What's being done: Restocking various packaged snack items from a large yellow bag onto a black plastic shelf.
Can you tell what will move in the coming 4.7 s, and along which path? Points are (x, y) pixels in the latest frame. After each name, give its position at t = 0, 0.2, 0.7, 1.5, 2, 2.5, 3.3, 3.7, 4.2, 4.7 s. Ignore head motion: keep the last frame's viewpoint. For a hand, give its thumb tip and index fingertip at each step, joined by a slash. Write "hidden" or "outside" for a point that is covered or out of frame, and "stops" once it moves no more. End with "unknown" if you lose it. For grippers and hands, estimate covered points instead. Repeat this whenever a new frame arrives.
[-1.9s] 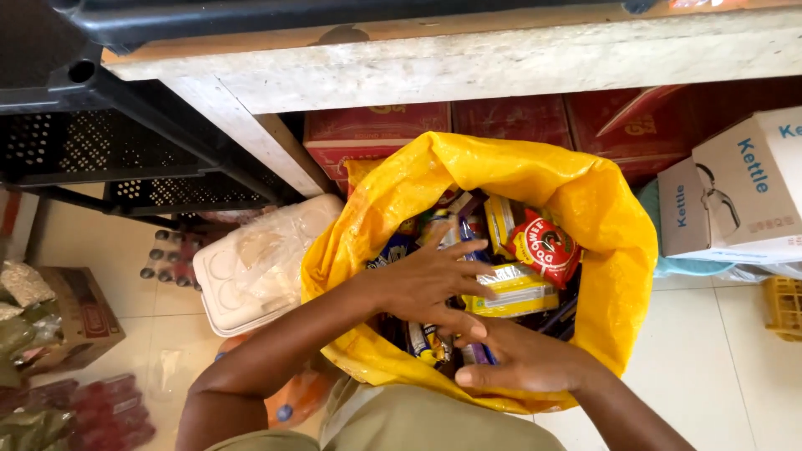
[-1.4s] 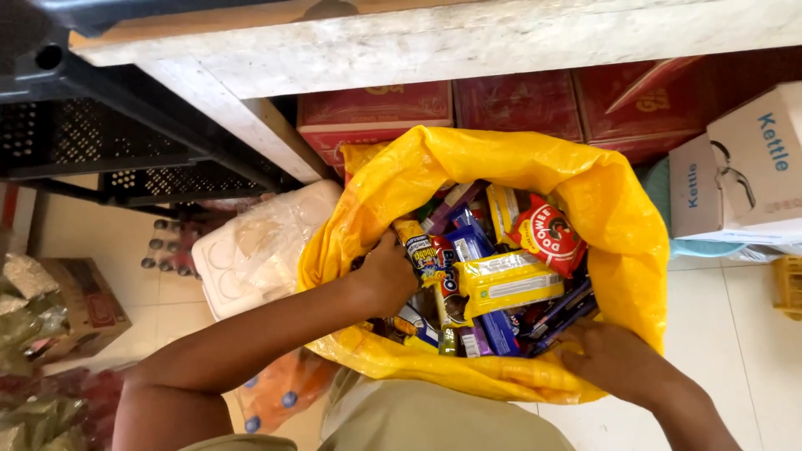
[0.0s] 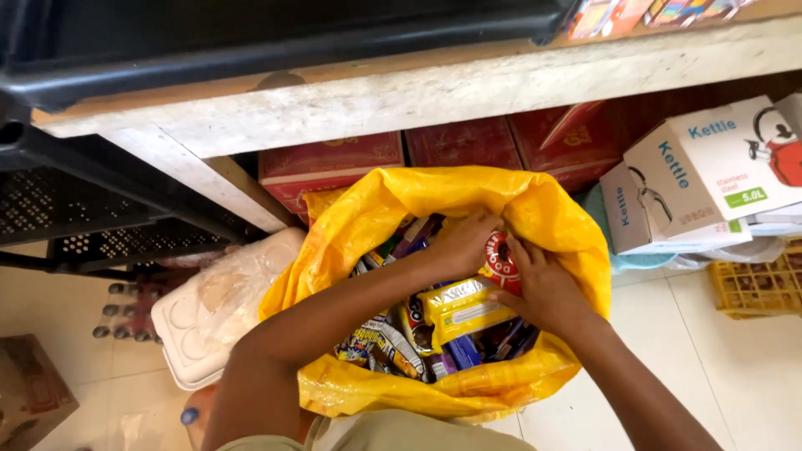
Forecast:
red Doowee donut packet: (500, 259) (498, 252) (495, 193) (433, 156) (423, 37) outside outside outside stops
left hand: (487, 247)/(501, 225) (489, 237)/(500, 220) (464, 239)/(444, 194) (387, 131)/(415, 132) (416, 59)/(396, 7) outside outside outside outside outside
right hand: (495, 299)/(513, 232) (487, 282)/(505, 216) (463, 236)/(516, 151) (467, 169)/(464, 137) (473, 80)/(481, 25) outside outside stops

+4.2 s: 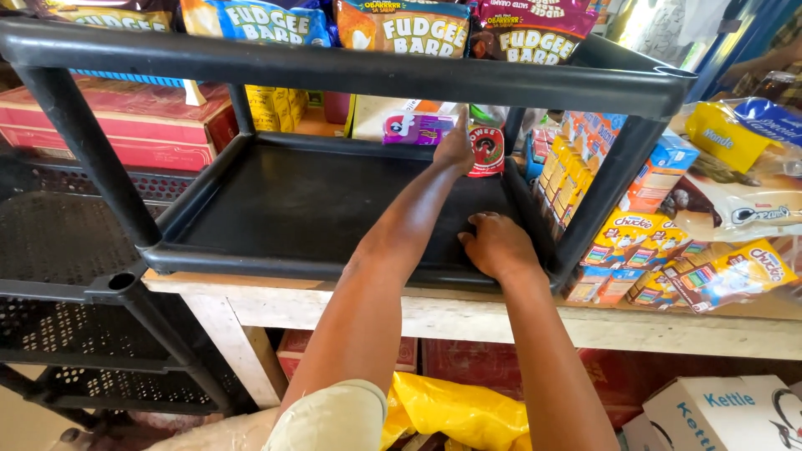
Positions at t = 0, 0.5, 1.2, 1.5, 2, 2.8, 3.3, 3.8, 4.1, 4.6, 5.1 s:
red Doowee donut packet: (485, 150) (486, 150) (483, 150) (486, 148) (490, 148) (491, 152) (493, 157) (487, 161) (489, 165) (488, 170) (485, 157)
left hand: (472, 148)/(459, 104) (481, 158)/(452, 111) (466, 147)/(458, 122) (465, 153)/(457, 116) (470, 160)/(461, 129) (473, 164)/(471, 147) (501, 168)/(471, 132) (475, 170)/(466, 166) (460, 171)/(456, 176) (487, 162)/(473, 164) (466, 145)/(460, 128)

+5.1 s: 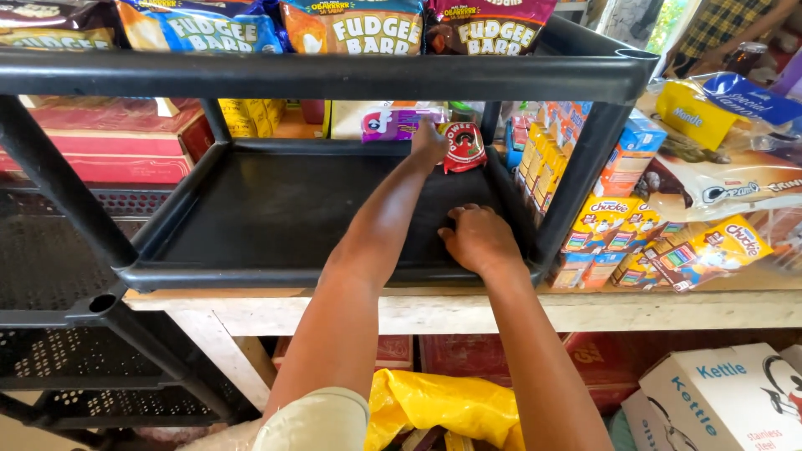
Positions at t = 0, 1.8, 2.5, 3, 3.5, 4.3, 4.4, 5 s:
large yellow sack: (445, 415) (445, 415) outside outside stops
left hand: (443, 135)/(436, 118) outside outside outside outside outside outside outside

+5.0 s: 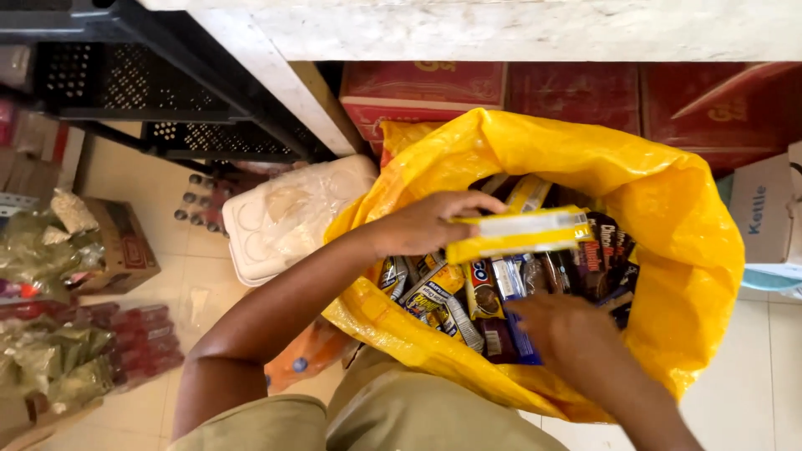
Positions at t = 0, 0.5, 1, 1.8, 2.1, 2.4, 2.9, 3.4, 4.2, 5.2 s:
red Doowee donut packet: hidden hidden hidden hidden (435, 181) (476, 248) (626, 228) (683, 220) (785, 91) outside
large yellow sack: (533, 266) (520, 262) (512, 260) (498, 248) (500, 249) (495, 259) (498, 274) (511, 239) stops
pair of yellow wafer packs: (520, 234) (532, 251) stops
strip of yellow and navy snack packets: (429, 291) (403, 275) (461, 295) (448, 294) stops
left hand: (478, 226)/(496, 208) (367, 289)/(363, 272) (392, 225)/(368, 162) (387, 167)/(385, 163) (392, 167)/(390, 159) (384, 170)/(384, 158) (424, 199)/(394, 170) (601, 201)/(602, 44) (609, 85)/(610, 33) outside
right hand: (526, 341)/(511, 304) (410, 329)/(398, 280) (546, 311)/(537, 286) (453, 167)/(456, 127) (484, 193)/(469, 167) (534, 285)/(523, 266) (741, 208)/(727, 200) (729, 132)/(721, 121) (687, 107)/(691, 62) outside

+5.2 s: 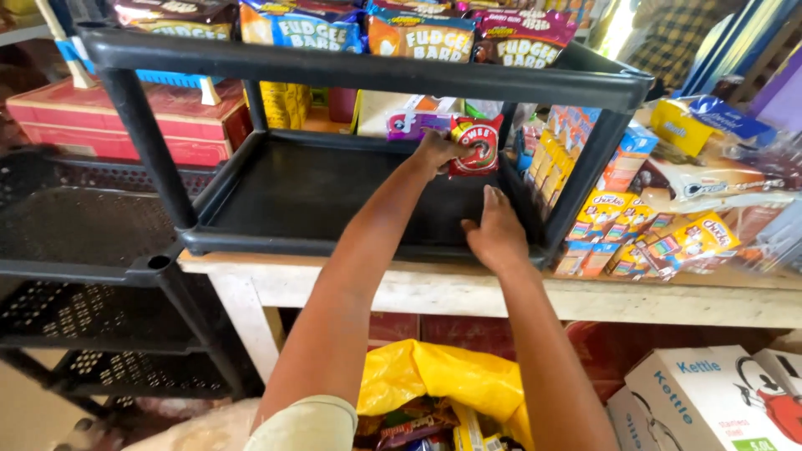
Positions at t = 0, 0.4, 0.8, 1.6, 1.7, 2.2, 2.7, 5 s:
red Doowee donut packet: (474, 145) (480, 158) (483, 156) (454, 132) stops
brown Choco Mucho bar: (414, 432) (414, 432) (414, 432) (414, 432) (414, 432) (407, 404) outside (382, 445)
left hand: (476, 152)/(466, 141) (479, 162)/(469, 149) (478, 163)/(459, 140) (494, 156)/(493, 143) (487, 182)/(494, 151) (376, 423)/(371, 421) (377, 374)/(382, 355) (402, 402)/(413, 395)
right hand: (467, 219)/(488, 186) (454, 220)/(478, 191) (463, 221)/(480, 196) (470, 205)/(476, 181) (487, 217)/(492, 198) (420, 403)/(398, 393) outside unknown

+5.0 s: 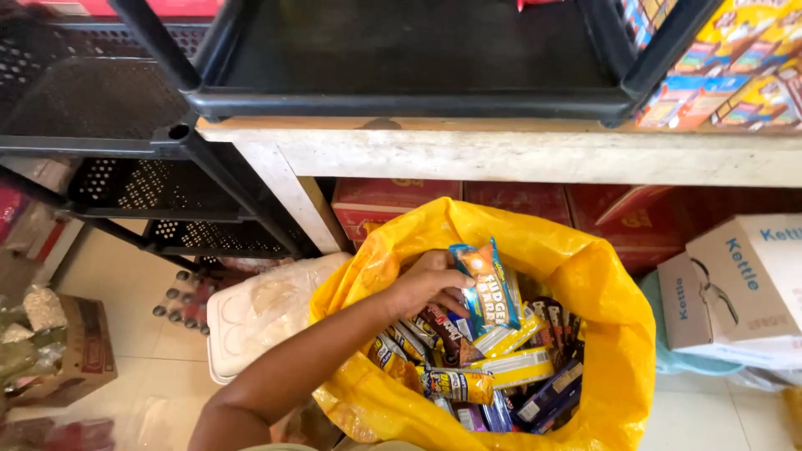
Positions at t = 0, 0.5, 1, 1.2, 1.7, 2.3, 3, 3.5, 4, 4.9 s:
blue Fudgee Barr packet: (487, 288) (526, 267) (639, 43) outside outside outside hidden hidden hidden hidden
left hand: (471, 282)/(481, 274) (504, 233)/(520, 236) (620, 2)/outside outside outside outside outside (538, 243)/(533, 234) (480, 286)/(481, 277) (462, 283)/(463, 277)

